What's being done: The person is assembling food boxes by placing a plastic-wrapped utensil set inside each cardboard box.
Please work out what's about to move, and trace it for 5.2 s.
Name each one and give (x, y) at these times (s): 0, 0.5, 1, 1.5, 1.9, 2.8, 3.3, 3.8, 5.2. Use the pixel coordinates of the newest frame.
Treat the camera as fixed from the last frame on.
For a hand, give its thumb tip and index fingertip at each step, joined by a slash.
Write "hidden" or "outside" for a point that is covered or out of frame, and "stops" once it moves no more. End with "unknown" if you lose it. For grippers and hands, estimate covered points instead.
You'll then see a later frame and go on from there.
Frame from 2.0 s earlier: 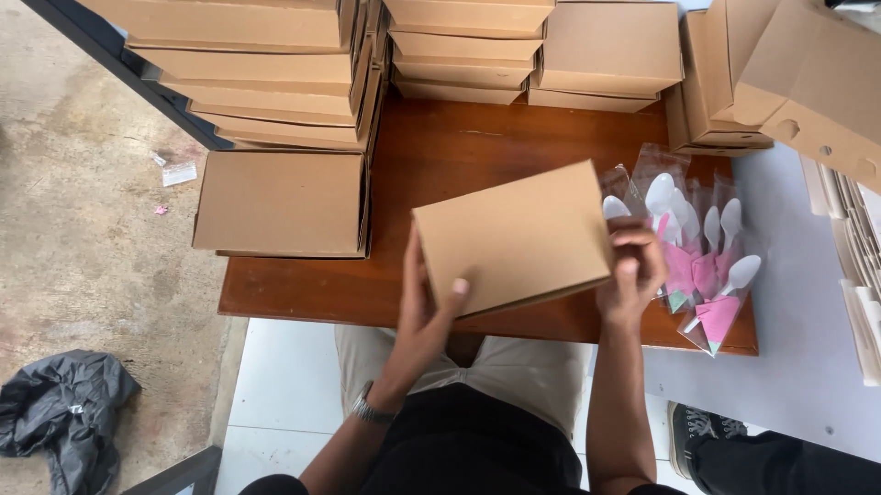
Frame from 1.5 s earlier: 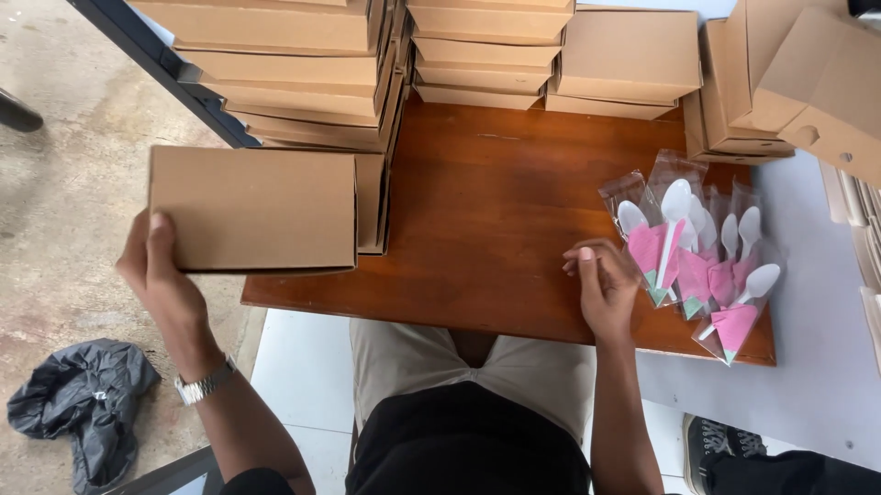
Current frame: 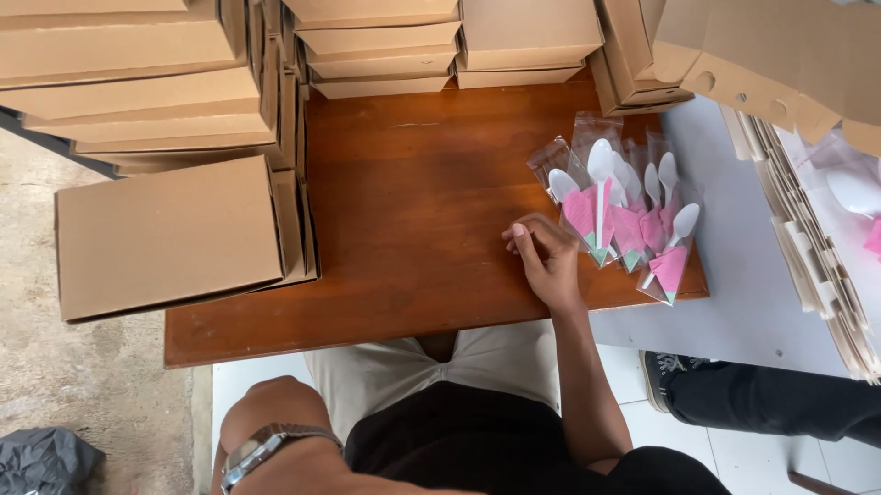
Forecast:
bunch of wrapped spoon and napkin sets: (622, 213) (622, 213) (615, 199) (627, 203) (625, 197) (530, 153) (503, 143) (499, 141) (481, 135)
brown cardboard food box: (530, 28) (530, 28) (530, 28) (530, 28) (530, 28) (530, 28) (530, 28) (524, 19) (500, 282)
left hand: outside (466, 219)/(459, 210) (488, 223)/(481, 203) (475, 222)/(470, 205) (483, 220)/(477, 199) (500, 196)/(500, 192) (478, 165)/(470, 127) (486, 180)/(498, 160) (483, 353)/(486, 328)
right hand: (517, 224)/(510, 237) (619, 204)/(626, 197) (608, 217)/(633, 186) (578, 203)/(614, 157) (624, 212)/(704, 181) (554, 186)/(531, 121) (519, 128)/(509, 83) (544, 51)/(536, 33) (525, 322)/(531, 257)

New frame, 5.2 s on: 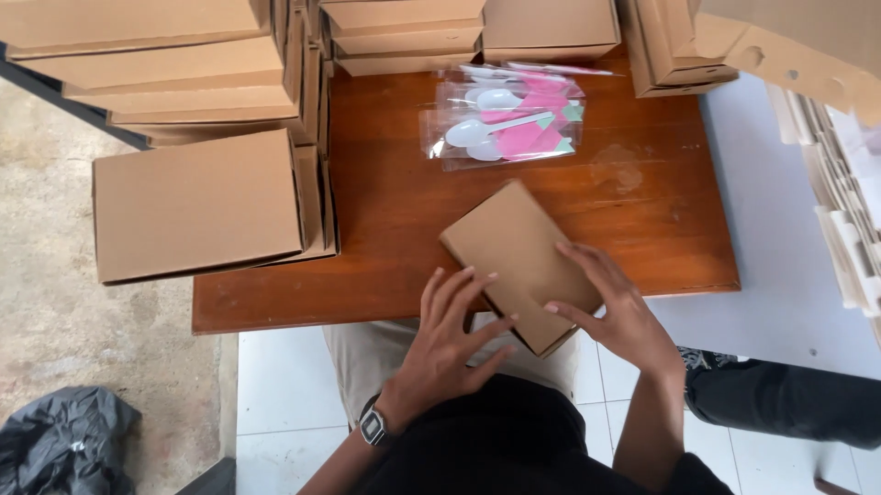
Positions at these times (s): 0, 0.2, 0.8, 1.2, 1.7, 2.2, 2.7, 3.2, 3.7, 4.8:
brown cardboard food box: (523, 265) (499, 250) (451, 221) (447, 224) (451, 220) (450, 220) (450, 218) (450, 214) (454, 218) (463, 217)
wrapped spoon and pink napkin set: outside outside outside outside outside (657, 161) (656, 128) (634, 152) (637, 192) (632, 189)
left hand: (502, 337)/(506, 312) (496, 321)/(516, 308) (474, 283)/(471, 247) (471, 282)/(473, 251) (471, 278)/(475, 249) (465, 278)/(471, 249) (464, 276)/(471, 248) (447, 282)/(448, 265) (422, 275)/(414, 255) (413, 277)/(410, 270)
right hand: (546, 309)/(557, 242) (530, 276)/(541, 224) outside outside outside (619, 236)/(641, 216) (622, 189)/(650, 155) (614, 218)/(627, 198) (630, 231)/(653, 212) (534, 256)/(532, 237)

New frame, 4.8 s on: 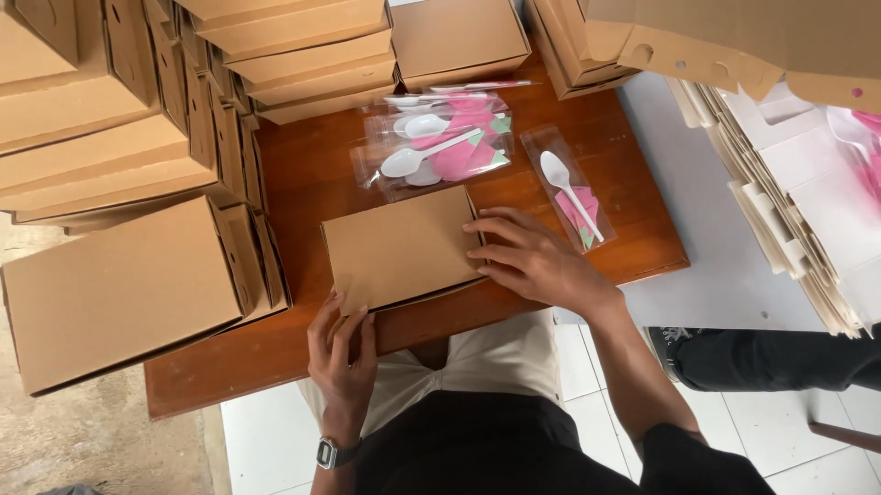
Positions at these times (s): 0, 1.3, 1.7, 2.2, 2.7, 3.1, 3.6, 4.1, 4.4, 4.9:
brown cardboard food box: (405, 247) (408, 253) (416, 264) (423, 261) (417, 255) (398, 240) stops
wrapped spoon and pink napkin set: (567, 190) (567, 190) (567, 190) (567, 190) (567, 190) (553, 185) (556, 174) (582, 160) (594, 185) (584, 187)
left hand: (368, 317)/(362, 311) (371, 317)/(367, 317) (376, 322)/(354, 317) (384, 286)/(349, 242) (362, 278)/(352, 243) (351, 275)/(339, 244) stops
right hand: (480, 274)/(474, 256) (470, 292)/(454, 254) (481, 246)/(463, 221) (498, 122)/(465, 146) (540, 150)/(535, 155) (533, 214)/(571, 174) (568, 194)/(576, 180) (598, 182)/(594, 169) (585, 201)/(583, 169) (595, 208)/(572, 184)

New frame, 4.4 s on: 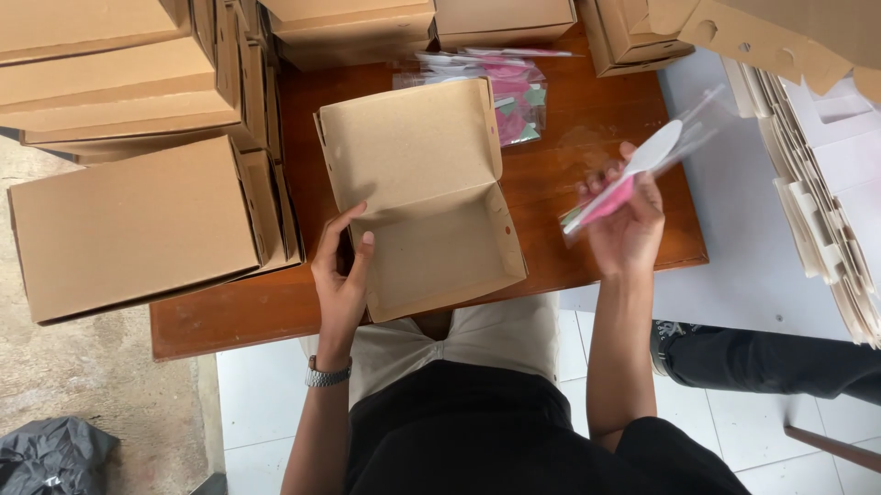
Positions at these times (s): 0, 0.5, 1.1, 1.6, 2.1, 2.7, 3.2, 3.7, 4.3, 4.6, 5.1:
brown cardboard food box: (421, 203) (420, 203) (416, 194) (416, 194) (416, 194) (416, 194) (427, 187) (427, 190) (430, 192) (431, 192) (448, 194)
wrapped spoon and pink napkin set: (641, 165) (632, 165) (496, 182) (462, 200) (495, 207) (534, 200) (429, 244) (407, 246) (405, 252) (428, 258) (428, 258)
left hand: (369, 237)/(364, 208) (370, 237)/(363, 207) (436, 266)/(426, 236) (434, 274)/(433, 267) (442, 275)/(441, 271) (392, 274)/(369, 251) (387, 272)/(335, 200) (385, 279)/(345, 204) (367, 275)/(346, 205) (363, 274)/(342, 203) (360, 223)/(365, 202)
right hand: (620, 183)/(623, 149) (633, 191)/(613, 163) (537, 188)/(489, 158) (512, 213)/(502, 195) (544, 209)/(510, 211) (563, 182)/(571, 161) (432, 258)/(413, 198) (436, 273)/(423, 226) (445, 272)/(434, 270) (520, 180)/(521, 178) (523, 172)/(523, 148)

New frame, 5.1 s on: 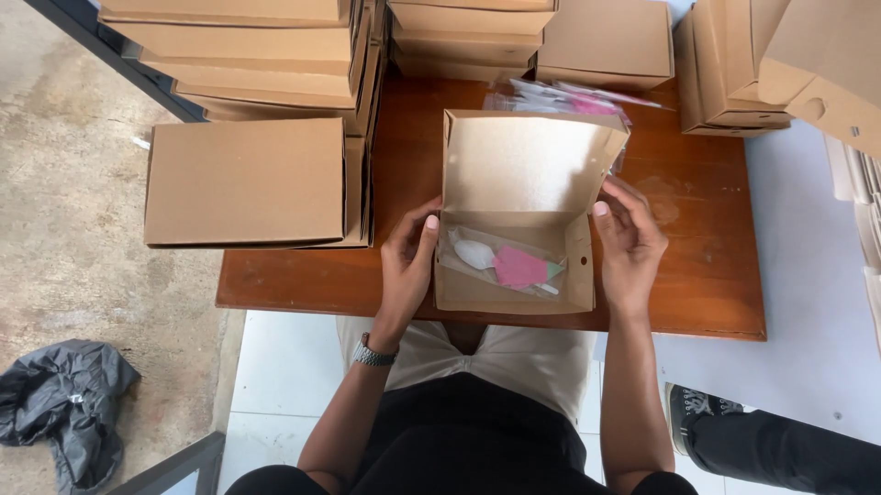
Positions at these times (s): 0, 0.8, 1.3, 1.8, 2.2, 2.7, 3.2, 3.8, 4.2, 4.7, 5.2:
brown cardboard food box: (522, 213) (518, 256) (512, 248) (507, 240) (507, 235) (511, 236) (555, 232) (545, 328) (429, 332) (200, 166) (216, 165)
left hand: (435, 222)/(442, 204) (427, 236)/(436, 208) (421, 254)/(434, 214) (433, 260)/(432, 211) (438, 264)/(436, 220) (435, 271)/(427, 215) (482, 295)/(460, 222) (497, 313)/(487, 233) (315, 326)/(313, 270) (111, 222)/(80, 212) (113, 202)/(93, 163)
right hand: (599, 208)/(605, 185) (632, 266)/(605, 226) (602, 283)/(582, 225) (574, 269)/(566, 236) (556, 275)/(563, 235) (559, 275)/(592, 215) (602, 266)/(638, 220) (606, 275)/(597, 261) (645, 265)/(580, 252) (600, 253)/(568, 251) (592, 251)/(566, 251)

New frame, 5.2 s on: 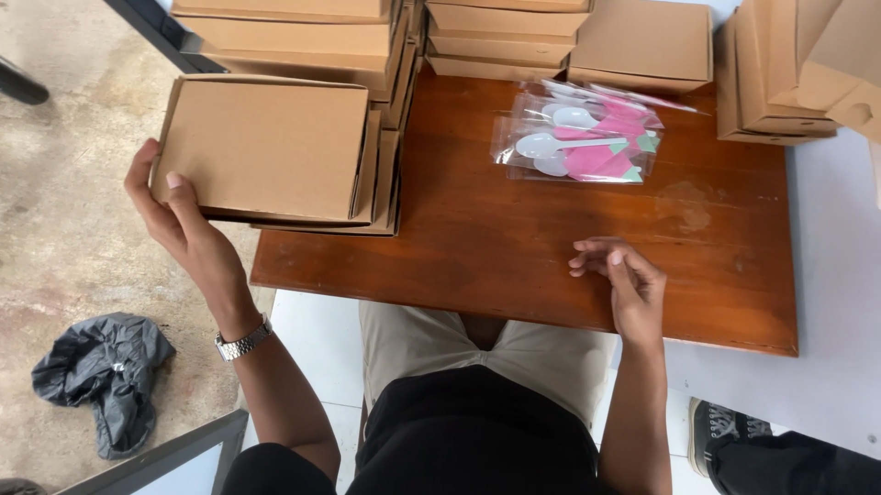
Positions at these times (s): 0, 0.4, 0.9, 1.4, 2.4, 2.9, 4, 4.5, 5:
brown cardboard food box: (641, 43) (641, 43) (641, 43) (654, 46) (544, 231) (538, 243) (513, 245) stops
left hand: (171, 177)/(157, 142) (190, 256)/(162, 228) (517, 272)/(510, 245) (511, 265)/(506, 246) (503, 271)/(476, 199) (496, 286)/(465, 216) (459, 231)/(450, 196) stops
right hand: (614, 250)/(588, 249) (615, 248)/(587, 246) (676, 120)/(672, 93) (691, 89)/(687, 69) (568, 300)/(578, 260) (606, 264)/(602, 241) outside outside outside

